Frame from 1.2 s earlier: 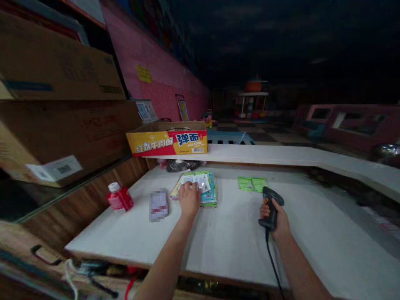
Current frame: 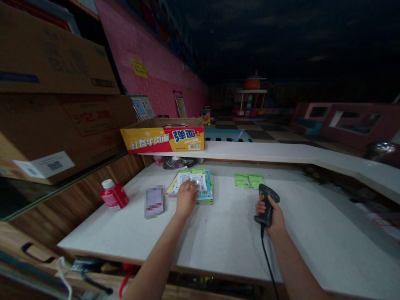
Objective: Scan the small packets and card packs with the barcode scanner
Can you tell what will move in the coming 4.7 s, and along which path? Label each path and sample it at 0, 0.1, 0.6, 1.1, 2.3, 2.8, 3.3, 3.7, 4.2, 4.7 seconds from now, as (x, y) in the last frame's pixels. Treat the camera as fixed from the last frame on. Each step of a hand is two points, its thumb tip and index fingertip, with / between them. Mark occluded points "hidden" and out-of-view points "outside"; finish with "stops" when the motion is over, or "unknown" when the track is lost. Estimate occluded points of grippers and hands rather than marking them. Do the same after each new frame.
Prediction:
black barcode scanner: (267, 204) (267, 204) (267, 204) (267, 203) (268, 204) (259, 214) (260, 220) (265, 207) stops
small green packet: (242, 180) (242, 180) (242, 180) (242, 180) (234, 189) (229, 184) (229, 183) (234, 185) (224, 178) (189, 173)
left hand: (198, 192)/(200, 187) (198, 191)/(200, 185) (200, 194)/(199, 185) (237, 192)/(240, 186) (232, 196)/(230, 196) (226, 191)/(227, 193) (225, 191)/(227, 193) (228, 193)/(230, 194) (217, 189)/(220, 192) (185, 176)/(185, 180)
right hand: (266, 197)/(263, 197) (266, 197)/(263, 197) (266, 197)/(263, 197) (266, 194)/(263, 196) (268, 196)/(265, 197) (250, 204)/(251, 209) (251, 210)/(252, 217) (264, 196)/(260, 201) (266, 199)/(263, 201) (265, 199)/(262, 201)

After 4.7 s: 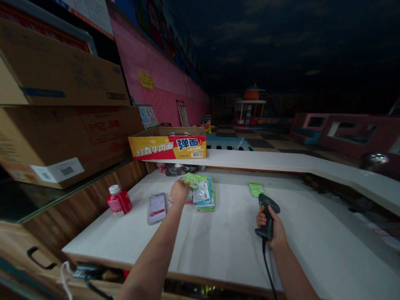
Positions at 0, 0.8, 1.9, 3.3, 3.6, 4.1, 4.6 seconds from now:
black barcode scanner: (267, 215) (271, 214) (273, 212) (266, 228) (266, 214) stops
small green packet: (256, 189) (256, 189) (247, 195) (235, 193) (235, 193) (236, 195) (195, 180)
left hand: (189, 183)/(188, 187) (238, 192)/(241, 190) (245, 203)/(237, 193) (230, 200)/(230, 203) (230, 201)/(231, 204) (231, 201)/(234, 202) (188, 184)/(189, 182)
right hand: (266, 207)/(263, 209) (271, 205)/(267, 208) (276, 204)/(271, 207) (258, 216)/(259, 223) (263, 203)/(260, 208) (269, 206)/(267, 209) (268, 207)/(265, 209)

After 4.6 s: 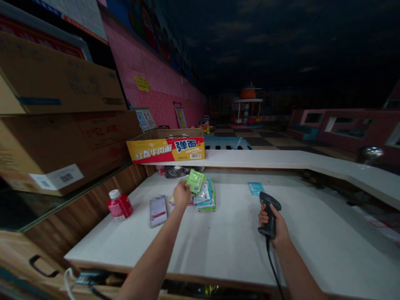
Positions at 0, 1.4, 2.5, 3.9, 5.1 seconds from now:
small blue packet: (256, 188) (256, 185) (242, 199) (232, 192) (194, 184)
left hand: (188, 185)/(189, 184) (253, 195)/(258, 192) (235, 204)/(233, 201) (228, 200)/(228, 197) (186, 187)/(184, 186)
right hand: (267, 204)/(265, 207) (273, 200)/(267, 203) (273, 203)/(270, 205) (261, 200)/(258, 206) (265, 205)/(262, 206)

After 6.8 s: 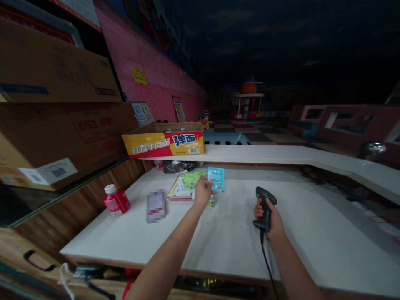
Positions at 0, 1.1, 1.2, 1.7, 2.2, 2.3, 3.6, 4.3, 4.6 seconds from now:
black barcode scanner: (264, 208) (259, 224) (260, 224) (268, 207) (279, 206) (280, 206) (276, 208) (274, 208) (269, 209)
small green packet: (192, 179) (192, 179) (192, 179) (192, 179) (192, 179) (192, 179) (195, 177) (228, 187) (226, 188)
small blue packet: (216, 179) (229, 190) (229, 190) (234, 195) (245, 193) (247, 190) (255, 183) stops
left hand: (213, 181)/(210, 180) (225, 195)/(225, 192) (226, 194)/(225, 193) (229, 198)/(231, 195) (244, 206)/(246, 199) (246, 203)/(247, 195) (193, 183)/(188, 176) (228, 191)/(226, 189) (225, 191)/(226, 191)
right hand: (264, 199)/(261, 201) (252, 214)/(253, 221) (252, 212)/(253, 220) (268, 196)/(263, 202) (283, 199)/(275, 199) (285, 199)/(278, 199) (276, 202)/(272, 202) (275, 200)/(271, 201) (265, 198)/(261, 203)

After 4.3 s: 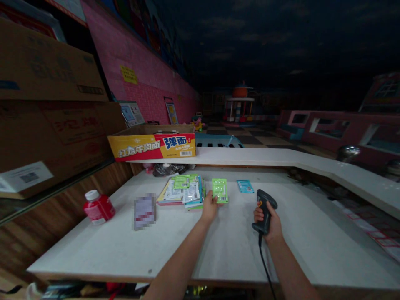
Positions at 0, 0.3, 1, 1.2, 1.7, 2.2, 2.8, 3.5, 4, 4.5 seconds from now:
black barcode scanner: (264, 211) (259, 211) (256, 223) (258, 217) (266, 210) stops
small green packet: (181, 182) (181, 182) (181, 182) (181, 182) (181, 182) (181, 182) (181, 182) (183, 180) (189, 174) (220, 192)
small green packet: (219, 191) (218, 191) (219, 191) (221, 194) (229, 196) (230, 186) (234, 183) stops
left hand: (219, 195)/(218, 193) (217, 195)/(217, 194) (217, 195)/(218, 195) (219, 197)/(218, 193) (230, 205)/(232, 205) (235, 199)/(234, 192) (239, 194)/(236, 187) (187, 186)/(175, 181) (185, 175)/(185, 178) (217, 195)/(215, 198)
right hand: (265, 202)/(261, 204) (256, 201)/(252, 206) (251, 212)/(249, 220) (254, 205)/(252, 213) (267, 200)/(262, 205) (268, 199)/(261, 203) (267, 199)/(262, 203) (267, 203)/(263, 205) (266, 202)/(262, 204) (265, 201)/(260, 205)

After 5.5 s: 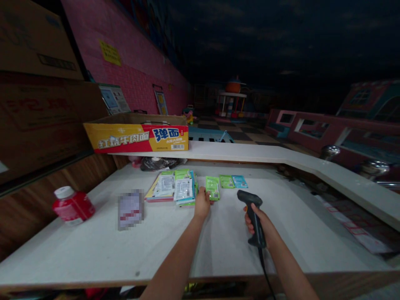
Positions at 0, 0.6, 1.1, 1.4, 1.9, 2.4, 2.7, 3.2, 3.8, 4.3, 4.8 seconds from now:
black barcode scanner: (252, 213) (260, 205) (260, 204) (260, 204) (260, 204) (260, 207) (261, 208) (262, 208) (258, 206) (252, 212) (257, 218)
small green packet: (212, 187) (215, 187) (237, 176) (241, 177) (240, 176) (240, 181) stops
small white packet: (183, 189) (183, 189) (183, 189) (183, 189) (183, 189) (183, 189) (183, 189) (200, 190) (218, 191) stops
left hand: (210, 191)/(208, 194) (212, 192)/(210, 191) (236, 179)/(234, 177) (237, 181)/(236, 181) (241, 187)/(241, 183) (208, 184)/(209, 178) (184, 191)/(174, 188) unknown
right hand: (250, 203)/(246, 210) (262, 196)/(256, 200) (262, 195)/(256, 198) (262, 194)/(256, 198) (262, 195)/(256, 198) (261, 199)/(256, 201) (261, 200)/(257, 202) (261, 200)/(258, 202) (258, 198)/(253, 203) (244, 214)/(249, 216) (249, 224)/(254, 226)

